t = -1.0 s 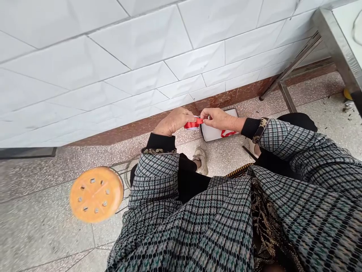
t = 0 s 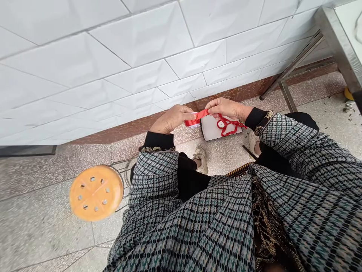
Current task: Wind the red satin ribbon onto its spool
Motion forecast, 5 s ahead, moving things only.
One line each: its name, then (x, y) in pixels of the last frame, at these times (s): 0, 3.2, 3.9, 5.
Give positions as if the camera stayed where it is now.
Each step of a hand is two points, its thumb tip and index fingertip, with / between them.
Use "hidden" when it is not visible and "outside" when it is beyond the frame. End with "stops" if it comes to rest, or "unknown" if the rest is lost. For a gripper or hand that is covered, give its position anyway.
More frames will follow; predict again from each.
white spool wound with red ribbon: (192, 119) (185, 117) (183, 116) (198, 110)
loose red satin ribbon: (206, 113) (204, 107) (203, 105) (214, 91)
left hand: (198, 118)/(196, 122) (190, 114)/(190, 117) (189, 114)/(189, 114) (201, 107)/(199, 114)
right hand: (207, 114)/(206, 115) (201, 100)/(208, 104) (201, 101)/(212, 103) (208, 78)/(221, 83)

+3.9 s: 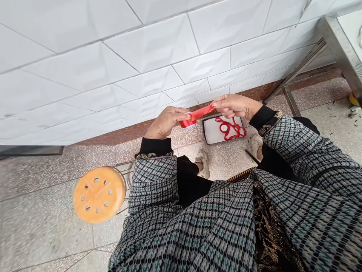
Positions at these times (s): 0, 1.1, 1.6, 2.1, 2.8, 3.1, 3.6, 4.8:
white spool wound with red ribbon: (187, 120) (202, 114) (207, 111) (208, 114) (211, 115) (205, 108) (191, 94) hidden
loose red satin ribbon: (208, 110) (218, 96) (219, 96) (224, 111) (230, 129) (230, 129) (212, 116) (217, 123)
left hand: (193, 118)/(194, 118) (205, 112)/(203, 118) (206, 110)/(208, 115) (212, 118)/(210, 120) (206, 116)/(209, 120) (202, 109)/(205, 108) (190, 93)/(193, 94) unknown
right hand: (206, 105)/(216, 108) (212, 83)/(225, 88) (211, 84)/(223, 90) unknown

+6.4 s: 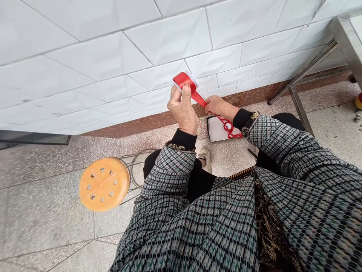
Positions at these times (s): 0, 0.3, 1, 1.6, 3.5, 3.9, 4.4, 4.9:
white spool wound with red ribbon: (184, 83) hidden hidden (199, 88) (190, 121) (187, 115) (200, 112) (207, 110)
loose red satin ribbon: (204, 104) (204, 104) (201, 107) (216, 110) (224, 119) (200, 112) (213, 107) (225, 101)
right hand: (207, 112)/(204, 109) (211, 114)/(207, 114) (203, 118)/(203, 115) (204, 105)/(212, 98) (225, 92)/(221, 90) (201, 117)/(203, 112) (204, 102)/(216, 106) (210, 95)/(223, 98)

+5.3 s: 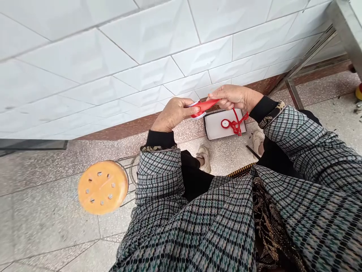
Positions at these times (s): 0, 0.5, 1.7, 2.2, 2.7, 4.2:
white spool wound with red ribbon: (197, 110) (200, 108) (203, 104) (211, 104) (217, 106) (187, 90)
loose red satin ribbon: (214, 102) (218, 98) (223, 87) (225, 87) (233, 120) (213, 116)
left hand: (201, 110)/(196, 116) (205, 110)/(197, 116) (207, 100)/(204, 108) (213, 104)/(214, 107) (220, 117)/(220, 114) (175, 81)/(182, 86)
right hand: (203, 97)/(216, 100) (208, 91)/(219, 97) (215, 75)/(226, 82) (214, 67)/(228, 79) (208, 99)/(214, 99) (195, 98)/(196, 99)

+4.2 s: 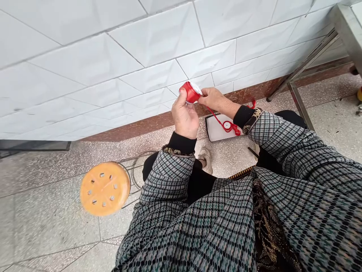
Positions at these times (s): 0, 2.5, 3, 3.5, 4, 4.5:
white spool wound with red ribbon: (191, 92) (156, 81) (180, 92) (185, 93) (186, 92) (179, 88)
loose red satin ribbon: (216, 118) (209, 97) (204, 118) (214, 123) (216, 125) (200, 107)
left hand: (180, 84)/(186, 88) (141, 87)/(156, 87) (170, 90)/(181, 88) stops
right hand: (198, 100)/(199, 101) (220, 113)/(222, 115) (190, 106)/(187, 96) (193, 97)/(192, 97) (196, 98)/(195, 101) (203, 113)/(199, 113)

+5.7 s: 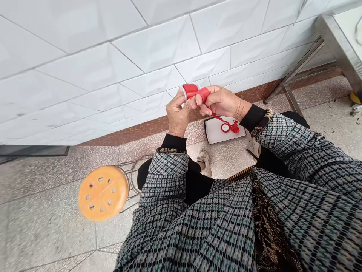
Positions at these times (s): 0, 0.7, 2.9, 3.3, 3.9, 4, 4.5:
white spool wound with red ribbon: (190, 93) (192, 104) hidden (147, 126) (185, 111) (186, 111) (189, 111)
loose red satin ribbon: (210, 110) (215, 101) (215, 83) (227, 109) (203, 104) (199, 102) (209, 124)
left hand: (195, 95)/(193, 99) (199, 108)/(192, 113) unknown
right hand: (203, 104)/(200, 102) (212, 107)/(213, 100) (257, 72)/(259, 75) (250, 79)/(258, 75) (194, 110)/(203, 107) (195, 102)/(204, 106) (207, 128)/(215, 126)

